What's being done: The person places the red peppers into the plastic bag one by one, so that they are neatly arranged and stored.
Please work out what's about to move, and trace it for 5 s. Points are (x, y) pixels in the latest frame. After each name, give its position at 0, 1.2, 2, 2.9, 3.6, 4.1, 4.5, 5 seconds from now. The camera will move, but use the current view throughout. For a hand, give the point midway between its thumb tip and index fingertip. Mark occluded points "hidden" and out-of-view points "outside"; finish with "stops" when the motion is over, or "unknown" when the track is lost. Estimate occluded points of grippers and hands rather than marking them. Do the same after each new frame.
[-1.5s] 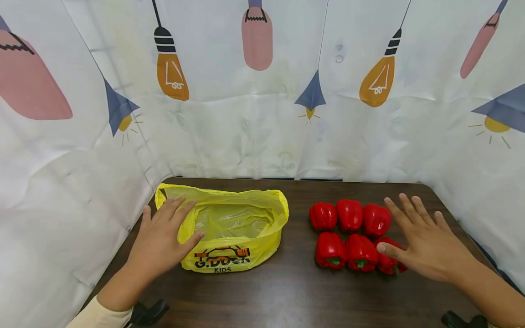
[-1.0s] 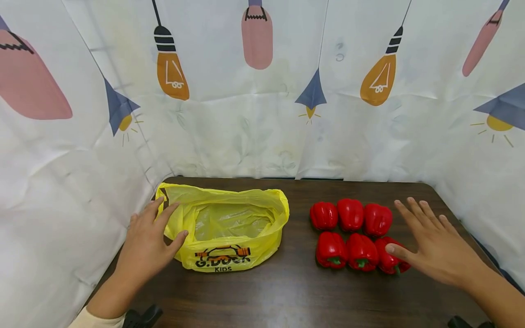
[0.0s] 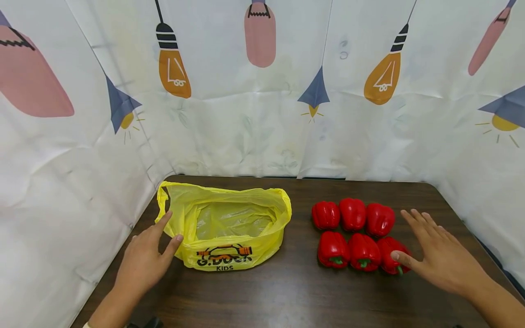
red bell pepper: (394, 255) (394, 255) (394, 255) (397, 259) (400, 249) (393, 238) (382, 229) (368, 224)
right hand: (394, 234) (389, 250) (389, 256) (395, 259) (398, 249) (391, 241) (380, 232) (366, 224)

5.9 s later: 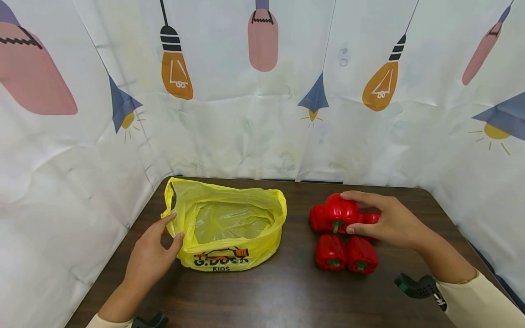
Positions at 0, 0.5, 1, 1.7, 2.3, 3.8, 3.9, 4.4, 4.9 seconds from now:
red bell pepper: (341, 212) (328, 208) (319, 206) (306, 202) (292, 199) (261, 202) (258, 202) (247, 206) (240, 208)
right hand: (339, 215) (326, 209) (317, 207) (303, 205) (288, 202) (255, 204) (252, 205) (242, 208) (233, 211)

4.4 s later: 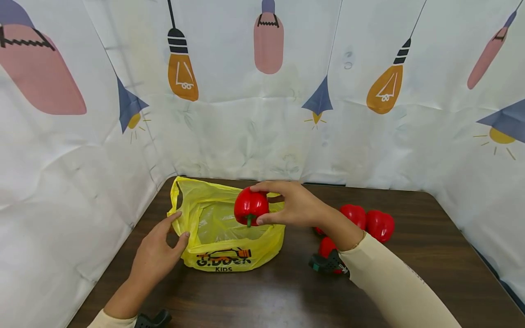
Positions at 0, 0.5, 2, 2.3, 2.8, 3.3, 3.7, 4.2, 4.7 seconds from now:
red bell pepper: (251, 207) (243, 209) (215, 215) (213, 216) (207, 220) (208, 223) (205, 227) (201, 232) (200, 238)
right hand: (246, 209) (237, 211) (206, 217) (203, 219) (198, 221) (196, 225) (193, 229) (190, 236) (189, 241)

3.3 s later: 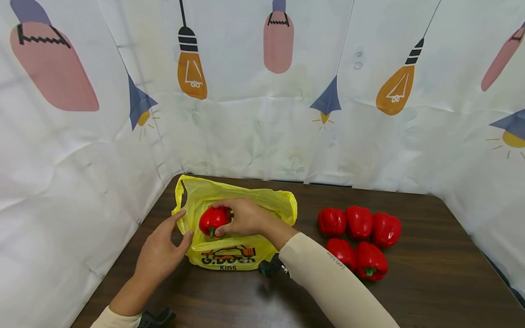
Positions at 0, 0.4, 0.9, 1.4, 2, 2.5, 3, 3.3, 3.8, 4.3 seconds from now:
red bell pepper: (215, 221) (212, 225) (208, 230) (207, 236) (211, 236) (223, 232) (214, 234) stops
right hand: (203, 223) (200, 227) (197, 234) (196, 239) (203, 240) (213, 235) (204, 237) (203, 239) (205, 231) (214, 227)

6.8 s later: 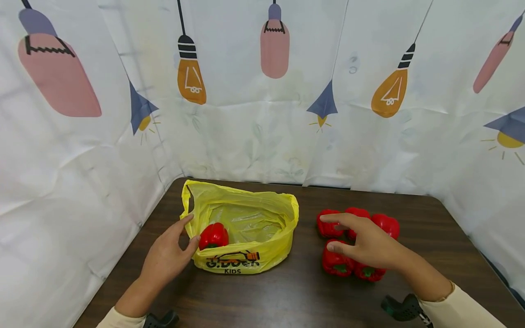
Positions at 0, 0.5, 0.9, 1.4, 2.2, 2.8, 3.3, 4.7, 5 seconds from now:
right hand: (317, 236) (337, 234) (351, 230) (363, 224) (377, 223) (379, 229) (378, 233) (384, 226) (384, 221)

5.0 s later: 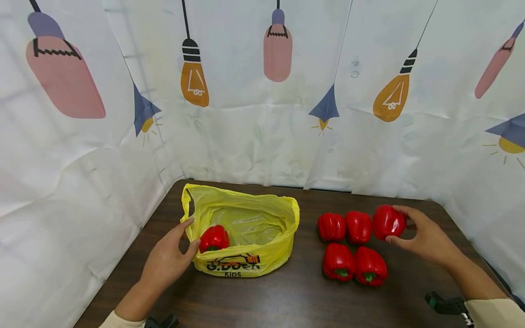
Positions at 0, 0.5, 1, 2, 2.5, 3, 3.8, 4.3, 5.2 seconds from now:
red bell pepper: (389, 222) (382, 216) (371, 209) (350, 196) (341, 192) (333, 188) (320, 181) (309, 179) (285, 183)
right hand: (386, 226) (378, 219) (368, 212) (347, 199) (338, 194) (329, 189) (316, 182) (304, 180) (279, 185)

